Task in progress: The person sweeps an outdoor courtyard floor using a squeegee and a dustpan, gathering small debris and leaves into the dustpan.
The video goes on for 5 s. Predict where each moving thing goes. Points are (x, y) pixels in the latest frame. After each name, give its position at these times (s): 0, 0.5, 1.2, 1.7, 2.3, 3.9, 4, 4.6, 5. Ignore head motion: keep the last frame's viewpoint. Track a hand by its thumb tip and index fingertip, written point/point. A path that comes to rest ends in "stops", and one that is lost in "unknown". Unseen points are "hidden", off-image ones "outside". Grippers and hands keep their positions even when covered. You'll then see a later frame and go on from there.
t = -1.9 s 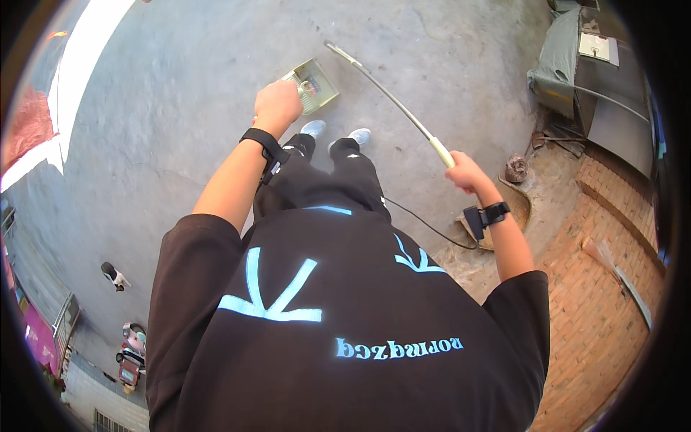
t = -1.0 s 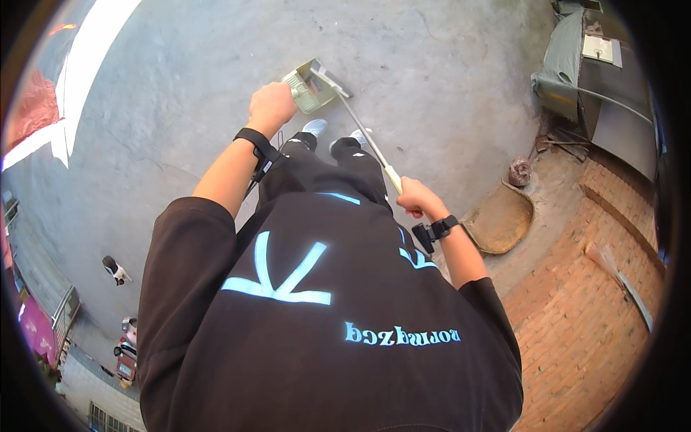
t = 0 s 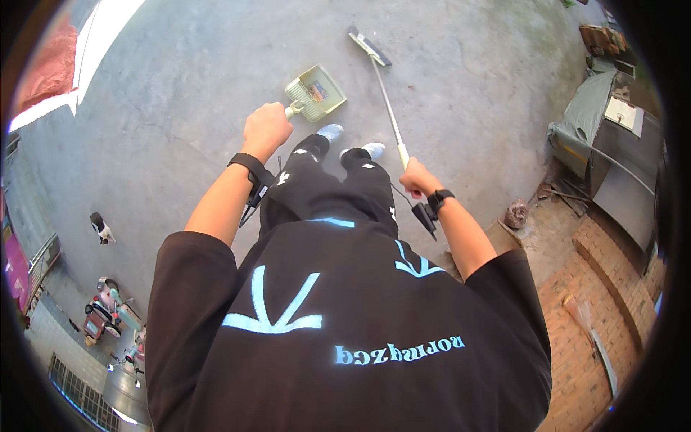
pale green long-handled dustpan: (314, 94) (315, 94) (329, 92) (347, 101) (399, 78) (547, 36) (552, 33) (570, 31) (576, 26)
long-handled squeegee broom: (388, 103) (401, 117) (403, 112) (398, 119) (503, 136) (577, 127) (583, 129) (603, 99) (607, 101)
left hand: (281, 122)/(278, 121) (274, 98)/(271, 96) (277, 119)/(273, 116) (273, 110)/(263, 107) (324, 75)/(309, 70) (524, 14)/(519, 11) (528, 15)/(523, 12) (554, 17)/(551, 15) (561, 16)/(559, 15)
right hand: (411, 177)/(411, 174) (454, 199)/(451, 192) (393, 183)/(395, 185) (424, 174)/(424, 177) (471, 170)/(468, 174) (581, 131)/(580, 136) (582, 129)/(582, 134) (605, 118)/(601, 114) (608, 113)/(604, 110)

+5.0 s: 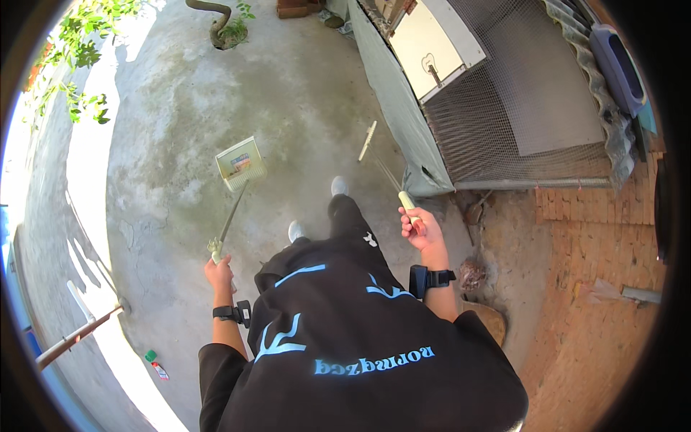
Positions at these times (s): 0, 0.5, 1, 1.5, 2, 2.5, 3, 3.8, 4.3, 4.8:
pale green long-handled dustpan: (241, 166) (230, 165) (249, 185) (277, 167) (272, 134) (250, 136) (245, 127) (253, 112) (231, 130) (229, 151)
long-handled squeegee broom: (390, 176) (402, 137) (379, 159) (398, 110) (362, 96) (377, 58) (344, 61) (335, 69) (349, 59) (342, 52)
left hand: (227, 254)/(226, 258) (223, 239)/(222, 243) (207, 266)/(204, 272) (228, 251)/(225, 257) (253, 244)/(251, 250) (242, 223)/(241, 230) (250, 204)/(249, 212) (254, 194)/(253, 202) (246, 210)/(245, 217) (249, 220)/(250, 227)
right hand: (409, 208)/(401, 209) (405, 163)/(406, 166) (368, 205)/(368, 207) (393, 145)/(393, 149) (376, 138)/(379, 138) (384, 93)/(387, 94) (389, 90)/(392, 90) (378, 99)/(381, 98) (381, 89)/(384, 87) (396, 60)/(400, 59)

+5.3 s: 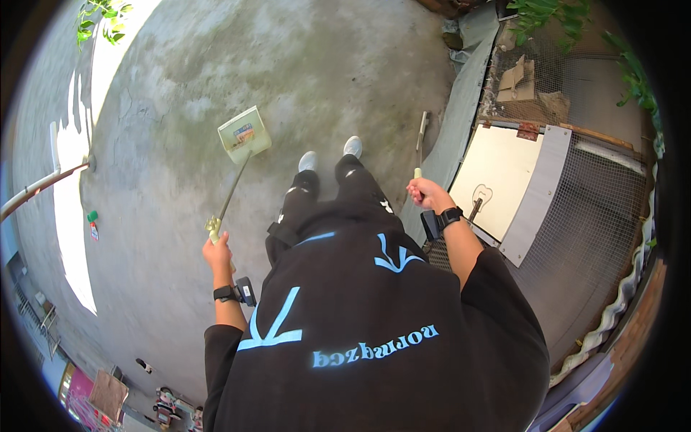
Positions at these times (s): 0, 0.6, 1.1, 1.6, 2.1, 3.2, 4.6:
pale green long-handled dustpan: (244, 137) (243, 142) (247, 139) (248, 134) (244, 142) (240, 147) (232, 175)
long-handled squeegee broom: (420, 153) (435, 164) (405, 150) (420, 163) (376, 132) (386, 155) (298, 118)
left hand: (225, 232)/(224, 238) (227, 229)/(226, 234) (226, 225)/(224, 231) (223, 222)/(221, 229) (227, 226)/(225, 233) (229, 235)/(227, 244) (248, 273)/(249, 281)
right hand: (410, 186)/(416, 187) (443, 214)/(448, 214) (431, 207)/(432, 208) (425, 203)/(428, 204) (397, 179)/(402, 181) (403, 188)/(406, 190) (354, 136)/(357, 139)

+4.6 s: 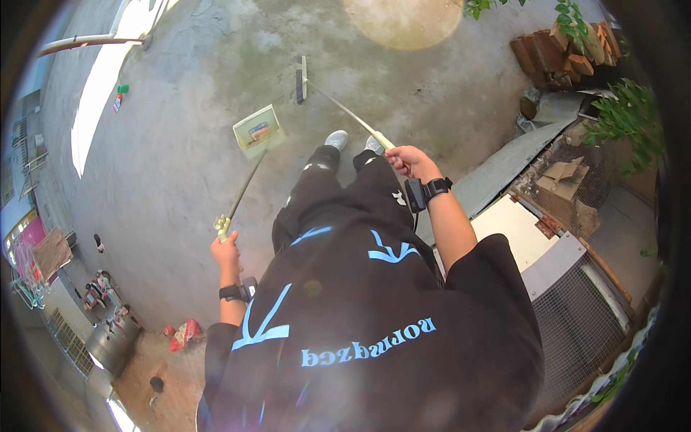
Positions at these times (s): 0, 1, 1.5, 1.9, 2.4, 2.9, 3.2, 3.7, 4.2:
pale green long-handled dustpan: (259, 134) (293, 66) (254, 84) (272, 95) (278, 69) (278, 48) (288, 62) (306, 73) (305, 59)
long-handled squeegee broom: (344, 109) (402, 96) (440, 122) (438, 110) (392, 73) (422, 117) (448, 82) (466, 80) (482, 107)
left hand: (234, 230)/(232, 238) (228, 208)/(226, 215) (226, 209)/(224, 218) (236, 201)/(233, 210) (232, 169)/(229, 176) (245, 129)/(240, 134) (248, 132)/(240, 137) (245, 150)/(241, 153) (247, 134)/(244, 136)
right hand: (388, 151)/(390, 156) (452, 154)/(447, 161) (462, 188)/(456, 192) (467, 183)/(456, 185) (427, 122)/(419, 129) (452, 181)/(442, 184) (477, 151)/(474, 154) (478, 140)/(478, 142) (533, 186)/(533, 183)

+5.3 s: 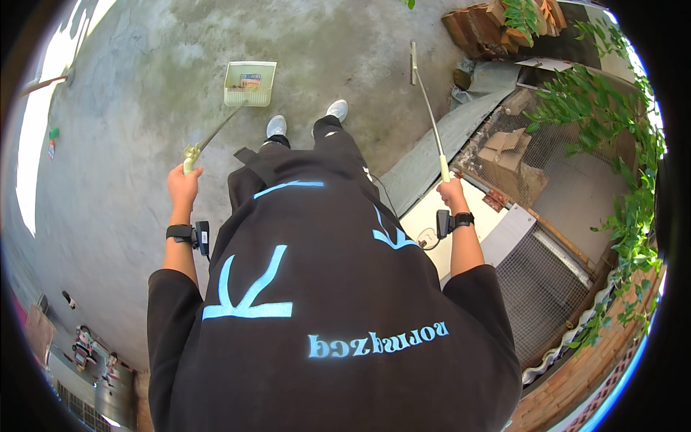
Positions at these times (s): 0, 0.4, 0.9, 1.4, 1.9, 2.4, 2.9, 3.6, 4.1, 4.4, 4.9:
pale green long-handled dustpan: (249, 84) (250, 78) (262, 70) (268, 78) (266, 78) (264, 82) (262, 84) (270, 86) (263, 83) (261, 86) (253, 87)
long-handled squeegee broom: (431, 116) (408, 123) (419, 126) (387, 129) (409, 113) (401, 119) (383, 116) (390, 89) (367, 119) (386, 105) (328, 85)
left hand: (199, 169)/(193, 171) (204, 162)/(198, 167) (211, 134)/(203, 135) (218, 136)/(209, 135) (221, 137)/(213, 137) (223, 137)/(216, 136) (224, 136)/(216, 135) (236, 138)/(236, 134) (225, 140)/(225, 135) (218, 134)/(218, 128) (212, 150)/(209, 147)
right hand: (440, 186)/(440, 188) (412, 173)/(413, 175) (450, 200)/(452, 202) (414, 199)/(415, 201) (438, 184)/(441, 184) (463, 185)/(463, 184) (403, 181)/(405, 182) (424, 161)/(427, 156) (415, 196)/(417, 195) (434, 178)/(436, 177) (368, 128)/(364, 137)

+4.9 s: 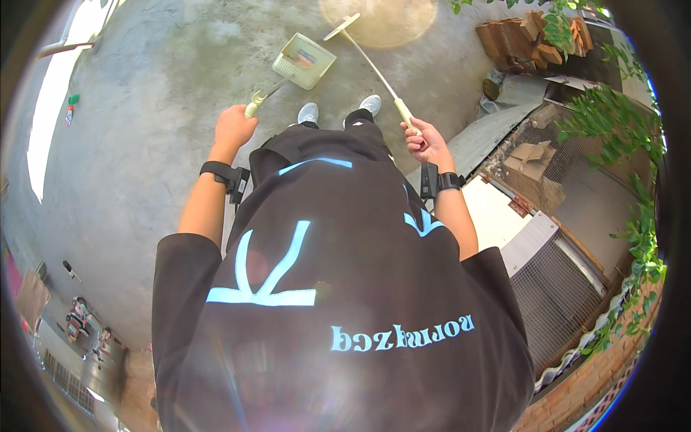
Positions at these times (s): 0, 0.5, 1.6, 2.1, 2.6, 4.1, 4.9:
pale green long-handled dustpan: (302, 63) (302, 63) (304, 62) (305, 62) (311, 64) (358, 66) (370, 66)
long-handled squeegee broom: (376, 71) (401, 124) (407, 116) (386, 89) (415, 119) (455, 120) (430, 140)
left hand: (251, 120)/(248, 117) (255, 116)/(250, 114) (247, 124)/(243, 122) (246, 117)/(242, 115) (241, 115)/(235, 113) (295, 77)/(289, 72) (320, 82)/(316, 80)
right hand: (411, 118)/(406, 126) (425, 190)/(418, 196) (434, 180)/(426, 186) (422, 156)/(415, 162) (438, 183)/(432, 189) (461, 183)/(453, 187) (446, 221)/(446, 223)

